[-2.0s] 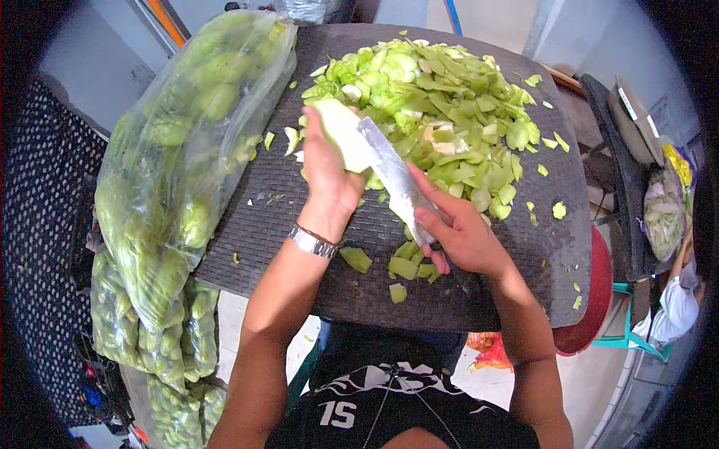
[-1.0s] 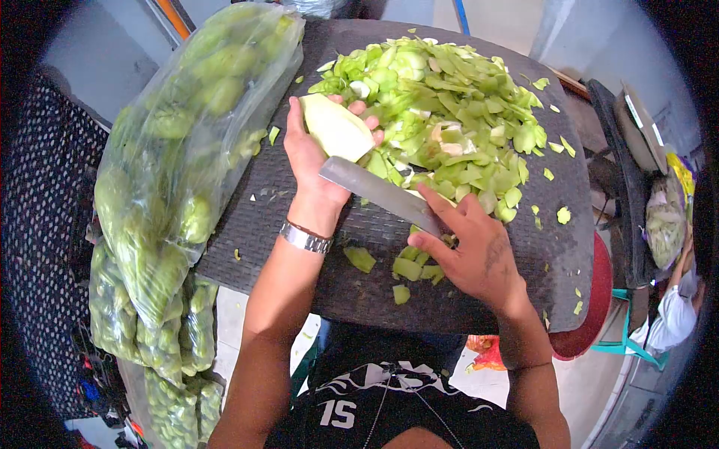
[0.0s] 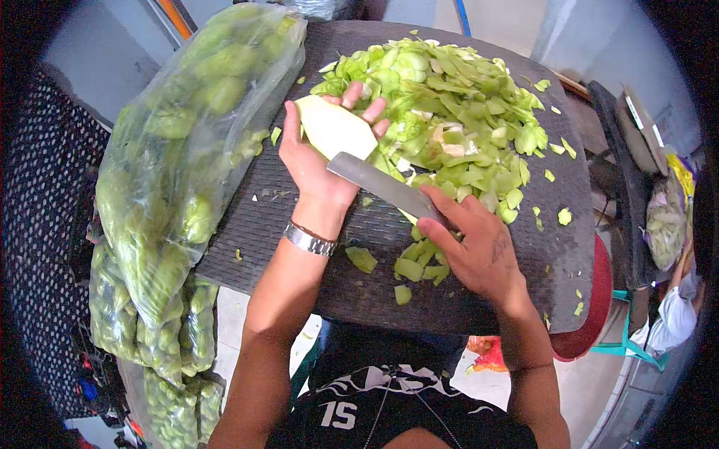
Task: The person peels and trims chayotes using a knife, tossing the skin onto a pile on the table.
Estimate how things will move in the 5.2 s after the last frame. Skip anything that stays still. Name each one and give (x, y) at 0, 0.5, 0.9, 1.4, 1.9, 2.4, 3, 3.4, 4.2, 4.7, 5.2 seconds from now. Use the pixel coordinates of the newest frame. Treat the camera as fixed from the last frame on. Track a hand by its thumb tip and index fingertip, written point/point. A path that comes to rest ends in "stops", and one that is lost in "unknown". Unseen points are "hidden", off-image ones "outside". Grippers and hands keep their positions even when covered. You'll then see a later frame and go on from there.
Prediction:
kitchen knife with black handle: (409, 202) (407, 204) (410, 201) (410, 199) (418, 199) (416, 190) (420, 178) (479, 161) (479, 160) (487, 171) (510, 164)
peeled chayote half: (336, 129) (329, 128) (341, 132) (349, 138) (340, 138) (348, 140) (358, 143) (371, 141) (629, 277) hidden hidden
peeled chayote half: (409, 216) (409, 216) (409, 216) (409, 216) (409, 216) (409, 216) (409, 216) (409, 216) (409, 216) (409, 216) (478, 219)
left hand: (290, 103)/(335, 97) (275, 102)/(327, 96) (288, 109)/(337, 101) (290, 117)/(347, 111) (289, 111)/(330, 111) (297, 115)/(339, 110) (313, 112)/(352, 113) (392, 139)/(395, 128) (631, 196)/(633, 202) (434, 203)/(383, 187) (481, 237)/(474, 204)
right hand: (424, 227)/(432, 192) (426, 233)/(432, 196) (420, 230)/(434, 185) (422, 225)/(434, 181) (434, 225)/(446, 185) (422, 222)/(443, 178) (445, 201)/(436, 195) (471, 184)/(467, 194) (467, 184)/(464, 179) (477, 171)/(471, 174) (506, 157)/(495, 162)

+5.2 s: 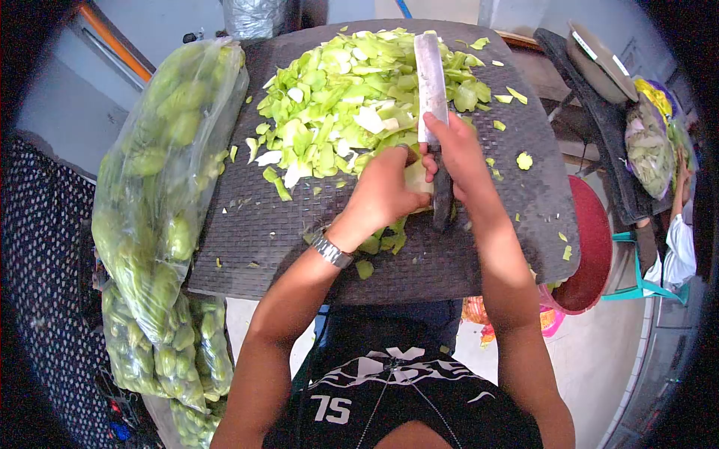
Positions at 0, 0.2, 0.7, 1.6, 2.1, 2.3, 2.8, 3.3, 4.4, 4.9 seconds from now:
kitchen knife with black handle: (435, 120) (447, 113) (402, 126) (349, 177) (351, 169) (355, 171) (350, 181) (352, 181) (376, 138) (346, 168)
peeled chayote half: (417, 180) (427, 186) (308, 114) (257, 123) (294, 134) (281, 130) (260, 129) (272, 128) (260, 133) (239, 133)
left hand: (425, 197)/(410, 167) (424, 200)/(424, 174) (302, 100)/(334, 94) (235, 109)/(272, 94) (286, 101)/(329, 100) (271, 107)/(313, 96) (238, 113)/(280, 96) (253, 104)/(297, 98) (236, 121)/(273, 108) (215, 127)/(251, 108)
right hand: (427, 114)/(420, 123) (442, 106)/(434, 117) (398, 142)/(397, 123) (361, 192)/(348, 147) (367, 186)/(354, 141) (368, 188)/(354, 144) (365, 199)/(350, 155) (362, 192)/(345, 157) (391, 155)/(411, 153) (359, 184)/(390, 181)

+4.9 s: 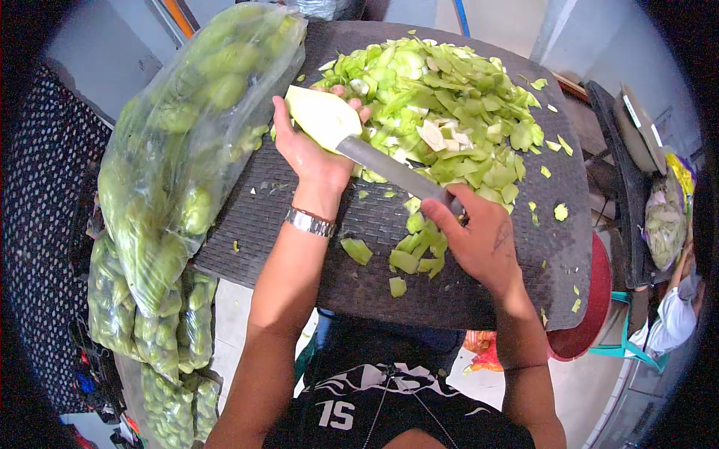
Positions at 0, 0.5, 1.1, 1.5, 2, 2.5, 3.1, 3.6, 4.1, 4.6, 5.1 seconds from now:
kitchen knife with black handle: (413, 184) (413, 184) (411, 184) (405, 182) (406, 180) (413, 177) (464, 159) (464, 160) (426, 189) (416, 188) (450, 175)
peeled chayote half: (324, 118) (330, 116) (334, 118) (331, 120) (343, 123) (351, 124) (373, 128) (388, 130) (350, 122) (361, 127) (362, 131)
left hand: (274, 99)/(321, 89) (278, 97)/(328, 86) (277, 101)/(333, 84) (275, 107)/(332, 88) (290, 107)/(342, 90) (309, 95)/(344, 97) (376, 136)/(382, 109) (372, 101)/(398, 104) (316, 90)/(354, 90) (327, 93)/(370, 98) (345, 102)/(365, 105)
right hand: (427, 205)/(451, 208) (425, 205)/(449, 205) (419, 203)/(445, 201) (412, 204)/(441, 197) (410, 201)/(439, 191) (419, 198)/(447, 192) (454, 178)/(448, 195) (455, 178)/(449, 196) (438, 212)/(433, 172) (436, 215)/(430, 174) (456, 184)/(442, 175)

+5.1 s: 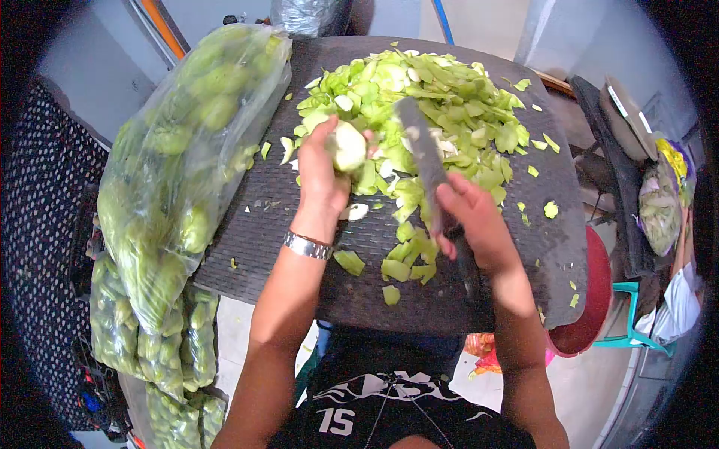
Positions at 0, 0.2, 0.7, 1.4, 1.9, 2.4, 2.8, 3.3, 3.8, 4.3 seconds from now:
kitchen knife with black handle: (434, 183) (450, 190) (468, 173) (467, 186) (469, 187) (468, 186) (471, 187) (475, 158) (430, 191) (429, 186)
peeled chayote half: (347, 146) (323, 119) (606, 289) hidden hidden hidden hidden hidden hidden hidden
whole green chayote: hidden hidden hidden hidden hidden (203, 132) (413, 173) (416, 179) (419, 172) (421, 189)
left hand: (329, 120)/(349, 121) (337, 111)/(339, 106) (619, 250)/(617, 239) (188, 165)/(180, 159) (210, 226)/(194, 207) (190, 116)/(191, 103) (379, 150)/(400, 150) (434, 208)/(426, 164) (421, 213)/(413, 168) (428, 224)/(423, 167)
right hand: (440, 191)/(426, 183) (453, 175)/(442, 183) (468, 165)/(463, 173) (464, 173)/(462, 178) (464, 175)/(458, 178) (466, 173)/(457, 172) (464, 167)/(448, 167) (445, 176)/(448, 150) (416, 226)/(447, 141) (428, 205)/(450, 158)

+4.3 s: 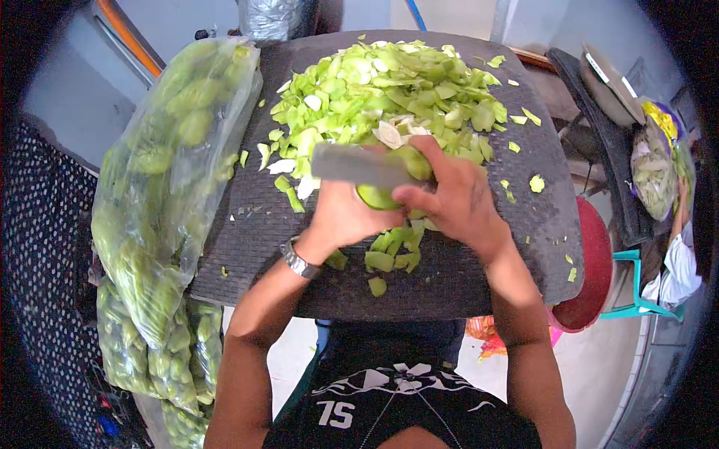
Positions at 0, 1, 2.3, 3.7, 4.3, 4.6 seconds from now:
kitchen knife with black handle: (395, 173) (394, 158) (454, 102) (376, 193) (386, 171) (411, 148)
whole green chayote: (391, 177) (339, 160) (378, 180) (375, 167) (382, 174) (413, 198)
left hand: (402, 211)/(390, 155) (309, 138)/(344, 125) (384, 217)/(399, 162) (369, 158)/(377, 139) (390, 219)/(379, 139) (408, 248)/(410, 162)
right hand: (394, 192)/(416, 143) (398, 179)/(398, 179) (430, 102)/(436, 103) (381, 215)/(399, 128) (408, 193)/(427, 170) (427, 169)/(448, 166)

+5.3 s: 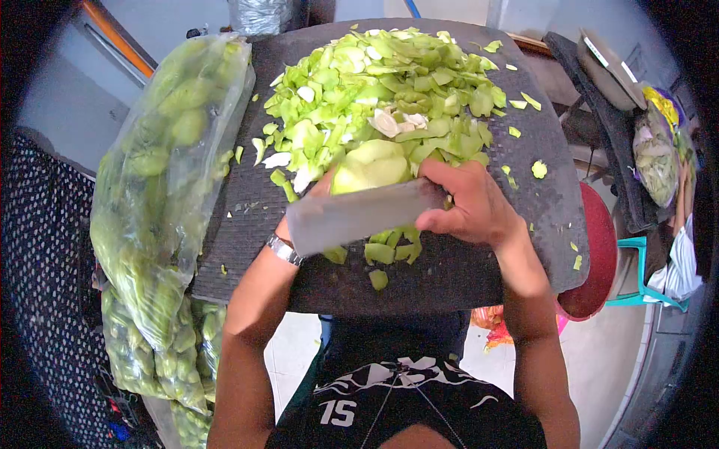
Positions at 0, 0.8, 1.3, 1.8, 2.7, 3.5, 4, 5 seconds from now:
kitchen knife with black handle: (399, 208) (428, 128) (377, 188) (386, 172) (382, 185) (399, 167) (407, 154) (421, 149)
whole green chayote: (370, 176) (349, 151) (357, 162) (362, 179) (366, 161) (364, 177) (358, 171) (360, 168)
left hand: (353, 166)/(394, 171) (323, 144)/(355, 123) (316, 125)/(376, 134) (324, 130)/(378, 152) (354, 169)/(361, 133) (382, 203)/(384, 164) (377, 194)/(379, 147) (385, 195)/(369, 141)
right hand: (410, 224)/(432, 186) (438, 139)/(457, 162) (377, 214)/(413, 180) (396, 195)/(428, 165) (388, 205)/(423, 177) (403, 186)/(437, 168) (415, 173)/(440, 163) (419, 162)/(454, 156)

